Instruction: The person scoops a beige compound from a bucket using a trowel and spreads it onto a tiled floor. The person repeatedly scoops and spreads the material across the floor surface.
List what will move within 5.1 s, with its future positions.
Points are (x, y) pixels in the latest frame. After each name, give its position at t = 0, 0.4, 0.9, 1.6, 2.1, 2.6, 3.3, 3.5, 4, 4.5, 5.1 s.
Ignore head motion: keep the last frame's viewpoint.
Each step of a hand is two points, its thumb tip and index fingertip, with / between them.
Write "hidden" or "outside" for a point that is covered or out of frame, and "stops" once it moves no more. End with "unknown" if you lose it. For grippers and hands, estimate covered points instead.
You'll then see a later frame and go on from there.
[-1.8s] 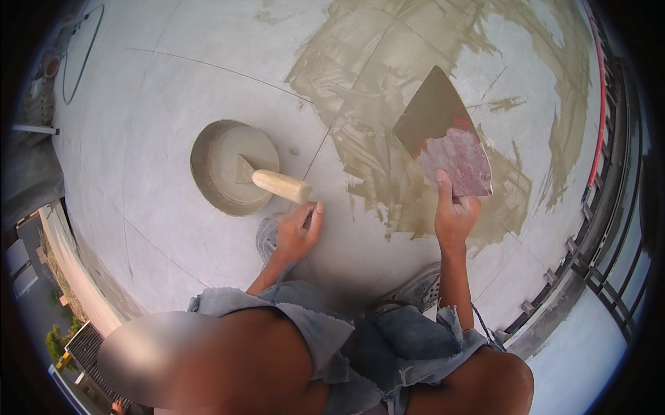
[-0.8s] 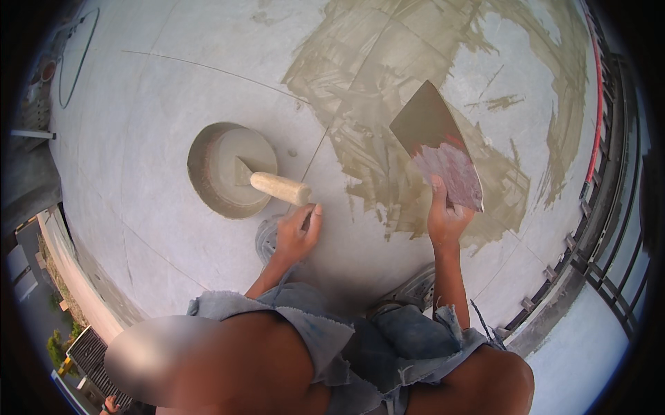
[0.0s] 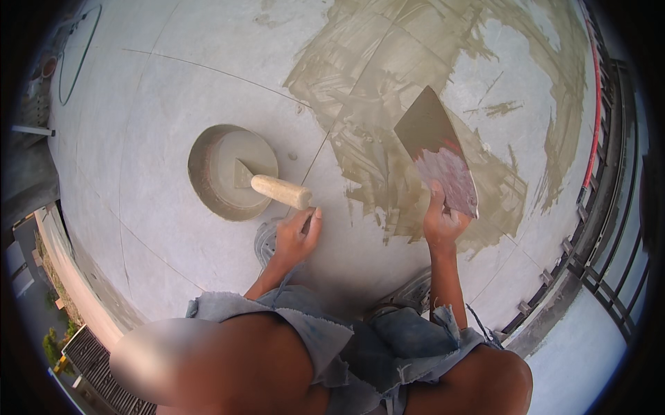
red plastic spreader: (436, 150) (442, 144) (406, 125) (397, 187) (384, 155) (380, 83) (408, 44) (455, 77) (388, 49) (377, 72) (400, 121)
right hand: (432, 183)/(437, 171) (440, 181)/(443, 173) (419, 152)/(412, 126) (408, 219)/(395, 197) (399, 183)/(384, 155) (372, 116)/(366, 83) (410, 80)/(410, 52) (475, 79)/(476, 68) (404, 63)/(391, 47) (414, 83)/(386, 67) (423, 116)/(402, 115)

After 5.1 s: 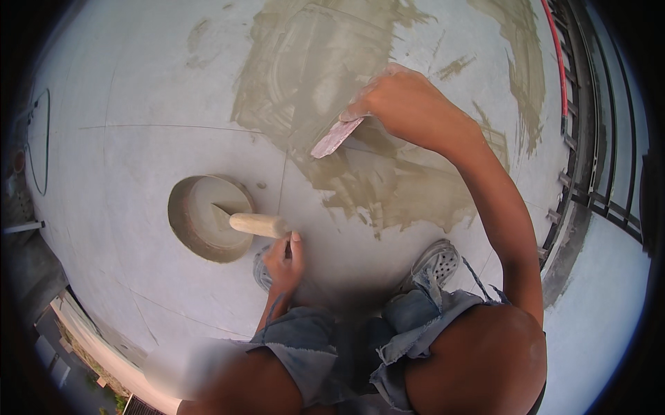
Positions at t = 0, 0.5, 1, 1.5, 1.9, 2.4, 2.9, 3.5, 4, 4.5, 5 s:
red plastic spreader: (348, 119) (370, 130) (380, 142) (366, 159) (431, 206) (411, 209) (456, 178) (410, 134) (405, 138) (438, 202) (388, 170)
left hand: (295, 235)/(294, 235) (291, 235)/(291, 238) (282, 233)/(283, 238) (281, 230)/(282, 233) (282, 231)/(282, 234) (283, 230)/(282, 234) (284, 230)/(284, 233) (289, 231)/(288, 233) (293, 230)/(292, 231) stops
right hand: (368, 106)/(348, 112) (403, 124)/(373, 129) (399, 143)/(400, 148) (372, 182)/(374, 180) (444, 231)/(429, 209) (411, 242)/(397, 216) (475, 211)/(472, 187) (439, 120)/(439, 113) (433, 124)/(431, 115) (454, 215)/(464, 195) (408, 183)/(425, 156)

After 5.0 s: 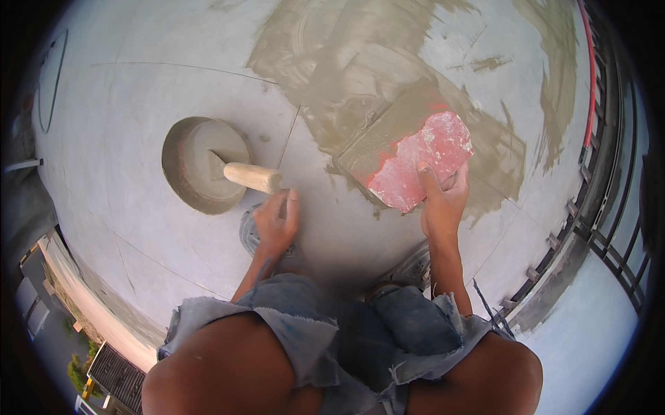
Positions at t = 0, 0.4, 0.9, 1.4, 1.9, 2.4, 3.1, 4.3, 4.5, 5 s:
red plastic spreader: (406, 148) (398, 143) (429, 168) (375, 187) (349, 163) (360, 174) (362, 83) (481, 144) (427, 178) (431, 195)
left hand: (293, 194)/(291, 194) (296, 194)/(295, 194) (297, 195)/(295, 194) (297, 194)/(295, 191) (293, 195)/(290, 193) (294, 194)/(293, 194) (288, 193)/(286, 192) (286, 190)/(286, 193) (277, 191)/(277, 194) (277, 188)/(278, 193)
right hand: (424, 166)/(447, 144) (412, 158)/(436, 136) (447, 186)/(468, 164) (380, 226)/(356, 193) (339, 201)/(316, 166) (361, 203)/(331, 169) (384, 86)/(367, 88) (507, 160)/(485, 142) (437, 212)/(420, 176) (417, 228)/(412, 197)

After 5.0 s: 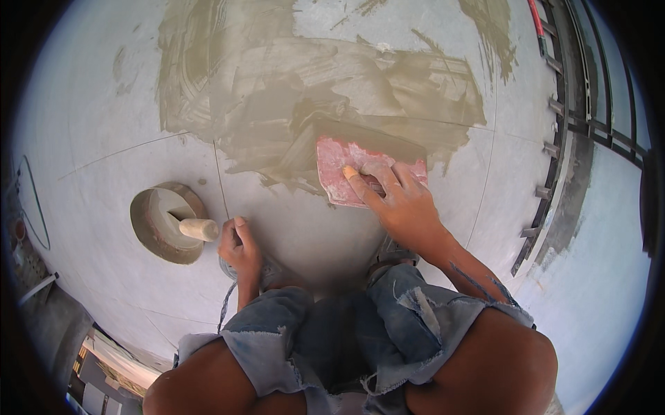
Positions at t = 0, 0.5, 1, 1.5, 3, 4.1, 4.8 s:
red plastic spreader: (370, 164) (377, 203) (396, 210) (421, 190) (432, 159) (419, 186) (434, 163)
right hand: (373, 203)/(347, 176) (386, 231)/(356, 213) (406, 231)/(381, 216) (427, 215)/(411, 195) (435, 187)/(421, 165) (422, 215)/(408, 192) (437, 190)/(424, 165)

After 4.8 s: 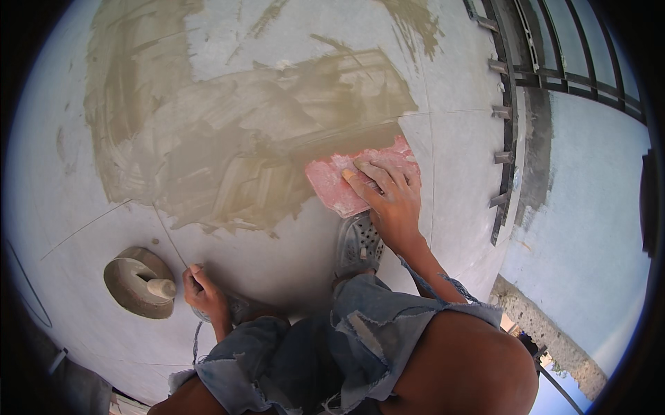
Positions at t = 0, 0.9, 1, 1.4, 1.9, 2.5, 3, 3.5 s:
red plastic spreader: (361, 168) (329, 84) (340, 109) (345, 102) (364, 143) (353, 184) (353, 175) (373, 168)
right hand: (372, 193)/(349, 174) (365, 94)/(329, 85) (367, 115)/(336, 104) (385, 113)/(350, 93) (381, 159)/(350, 135) (363, 209)/(340, 181) (363, 196)/(338, 169) (389, 186)/(369, 152)

